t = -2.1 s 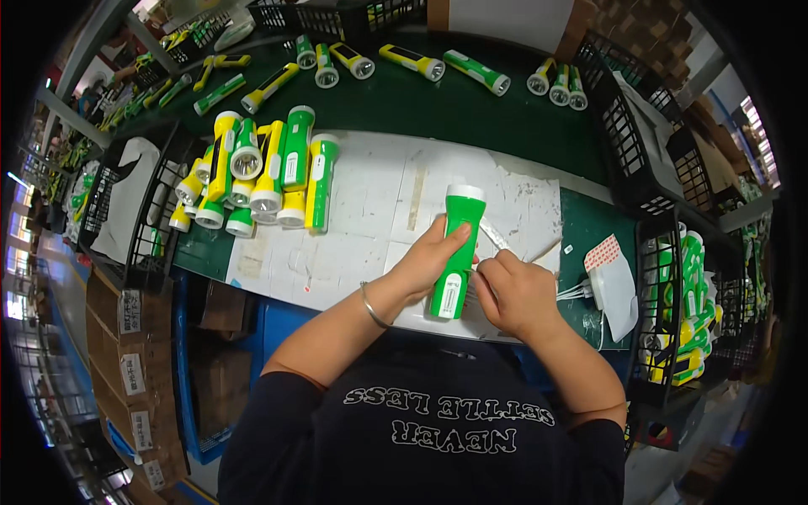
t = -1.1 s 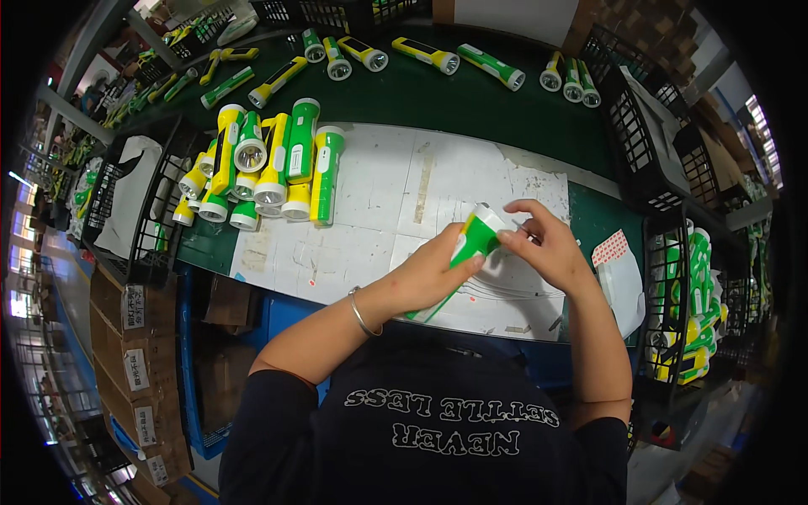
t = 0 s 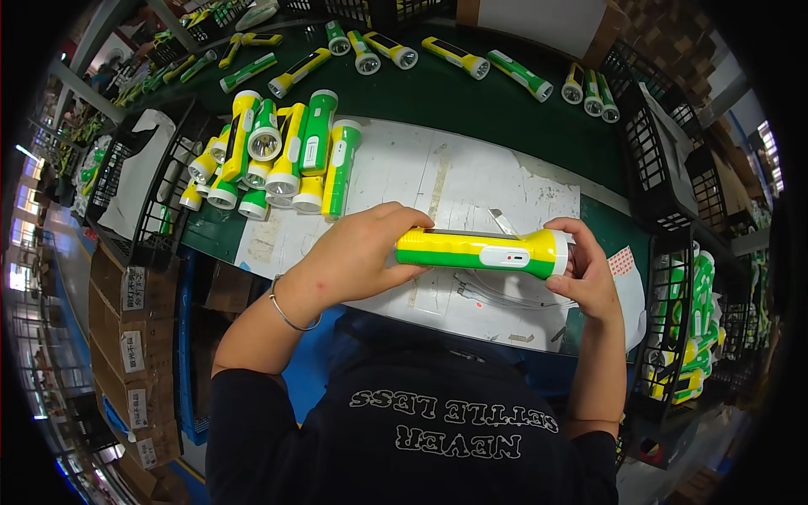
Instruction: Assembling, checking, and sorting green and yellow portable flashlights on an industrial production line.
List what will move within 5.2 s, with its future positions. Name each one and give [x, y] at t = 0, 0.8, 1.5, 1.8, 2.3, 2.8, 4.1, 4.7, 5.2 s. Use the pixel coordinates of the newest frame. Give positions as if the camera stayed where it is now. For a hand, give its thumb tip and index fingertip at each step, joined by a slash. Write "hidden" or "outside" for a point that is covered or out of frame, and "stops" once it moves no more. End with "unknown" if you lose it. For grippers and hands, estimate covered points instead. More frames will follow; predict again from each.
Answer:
green and yellow flashlight: [482, 251] [446, 242] [454, 246] [453, 241] [478, 250] [469, 266] [486, 239] [472, 218] [506, 272]
white multi-head charging cable: [508, 298] [508, 298] [508, 298] [508, 298] [508, 298] [508, 298] [529, 281] [517, 291] [547, 303]
left hand: [420, 268]/[428, 228] [435, 261]/[435, 232] [435, 263]/[435, 231] [437, 254]/[436, 228] [423, 263]/[440, 221] [435, 291]/[456, 242] [460, 281]/[471, 224] [447, 256]/[454, 208] [478, 318]/[493, 263]
right hand: [542, 285]/[546, 226] [453, 260]/[450, 234] [492, 263]/[493, 225] [484, 259]/[490, 227] [521, 286]/[539, 222] [509, 294]/[531, 222] [510, 259]/[510, 261] [502, 268]/[505, 273] [553, 244]/[537, 229]

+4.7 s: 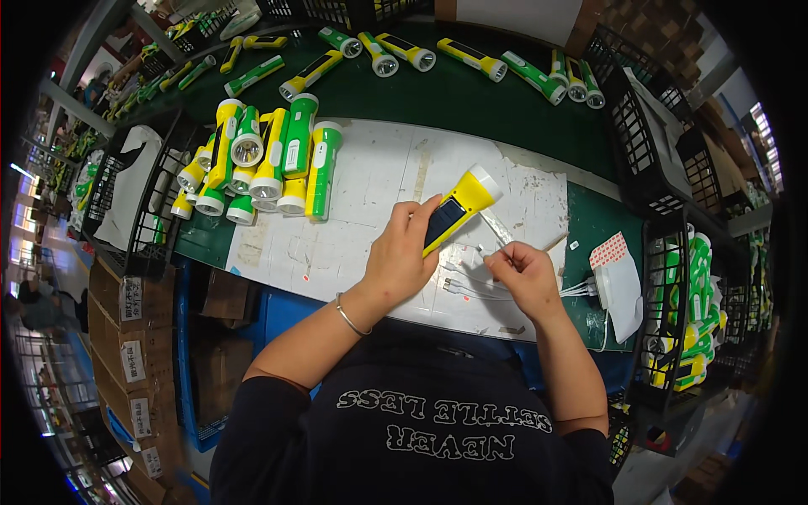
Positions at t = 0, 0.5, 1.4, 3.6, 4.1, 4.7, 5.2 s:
green and yellow flashlight: [454, 212] [490, 264] [482, 270] hidden hidden hidden hidden
green and yellow flashlight: [534, 77] [534, 77] [534, 77] [563, 94] [576, 136] [452, 245] [456, 252]
white multi-head charging cable: [505, 283] [533, 293] stops
left hand: [432, 251]/[435, 202] [463, 312]/[477, 256] [461, 321]/[469, 291] unknown
right hand: [488, 261]/[492, 265] [536, 232]/[519, 219] [511, 228]/[510, 235] [566, 129]/[586, 113] [565, 146]/[579, 128] [505, 245]/[503, 236] [488, 281]/[488, 280]

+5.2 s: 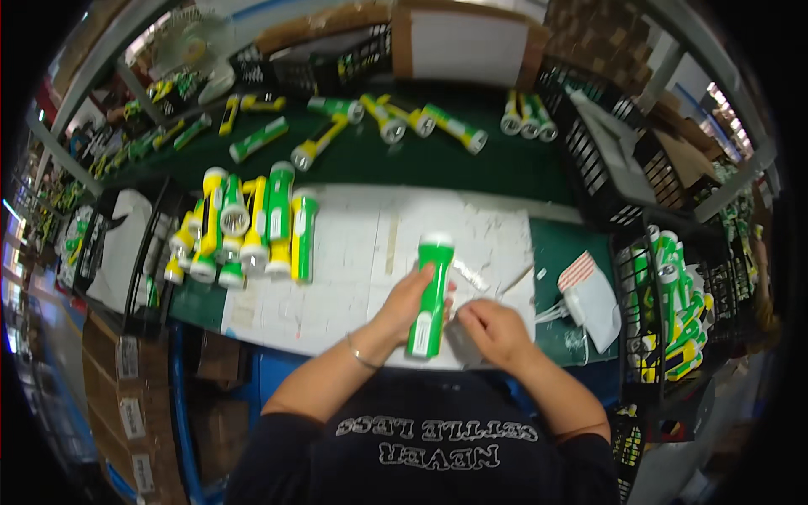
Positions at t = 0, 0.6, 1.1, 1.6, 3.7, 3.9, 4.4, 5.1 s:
green and yellow flashlight: [429, 297] [436, 296] [428, 294] [434, 298] [421, 275] [439, 288] [444, 306] [438, 336]
white multi-head charging cable: [543, 316] [543, 316] [543, 316] [543, 316] [480, 318] [498, 324] stops
left hand: [430, 266]/[444, 276] [423, 266]/[445, 269] [439, 275]/[441, 265] [438, 314]/[436, 280] [420, 302]/[409, 260] [428, 318]/[425, 274] [438, 341]/[436, 305] [448, 358]/[458, 342]
right hand: [462, 318]/[463, 318] [444, 341]/[457, 338] [432, 318]/[459, 320] [469, 305]/[470, 255] [456, 305]/[459, 308] [478, 268]/[481, 261] [462, 277]/[473, 279] [471, 272]/[461, 281]

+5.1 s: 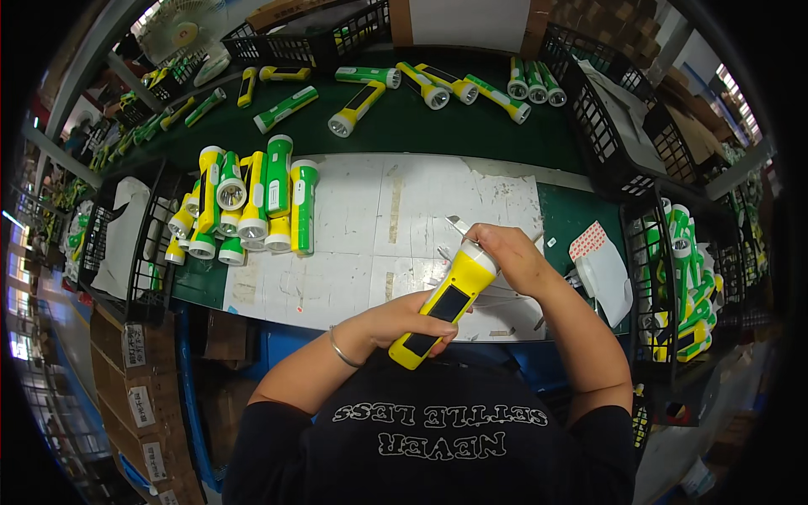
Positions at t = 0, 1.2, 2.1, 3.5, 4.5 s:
green and yellow flashlight: [443, 307] [444, 263] [700, 260] hidden hidden
green and yellow flashlight: [356, 107] [356, 107] [356, 107] [433, 264] [448, 299]
left hand: [454, 330]/[465, 313] [438, 237]/[453, 248] [375, 156]/[350, 127] [428, 223]/[457, 242] [454, 265]/[467, 275]
right hand: [477, 238]/[467, 248] [440, 320]/[442, 318] [693, 281]/[695, 296] [457, 301]/[448, 319] [491, 246]/[490, 245]

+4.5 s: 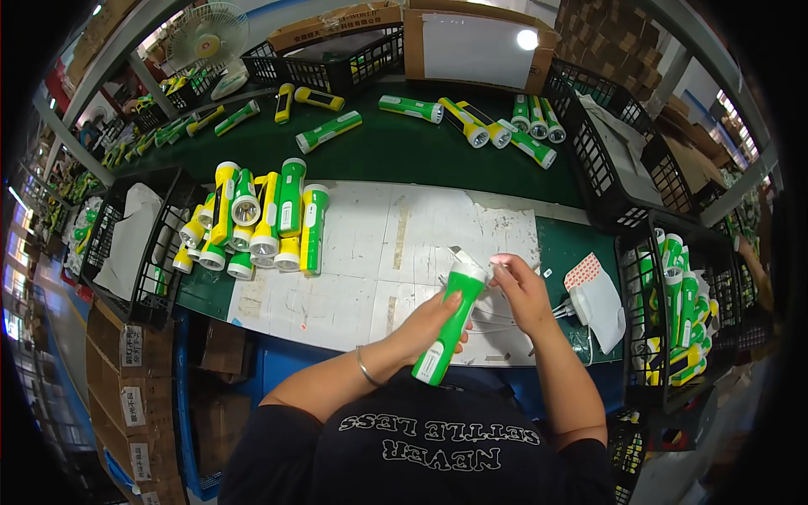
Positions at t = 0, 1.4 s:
green and yellow flashlight: [449, 322] [465, 316]
left hand: [456, 292]/[467, 303] [452, 273]/[477, 280]
right hand: [491, 276]/[490, 275] [453, 349]/[440, 347]

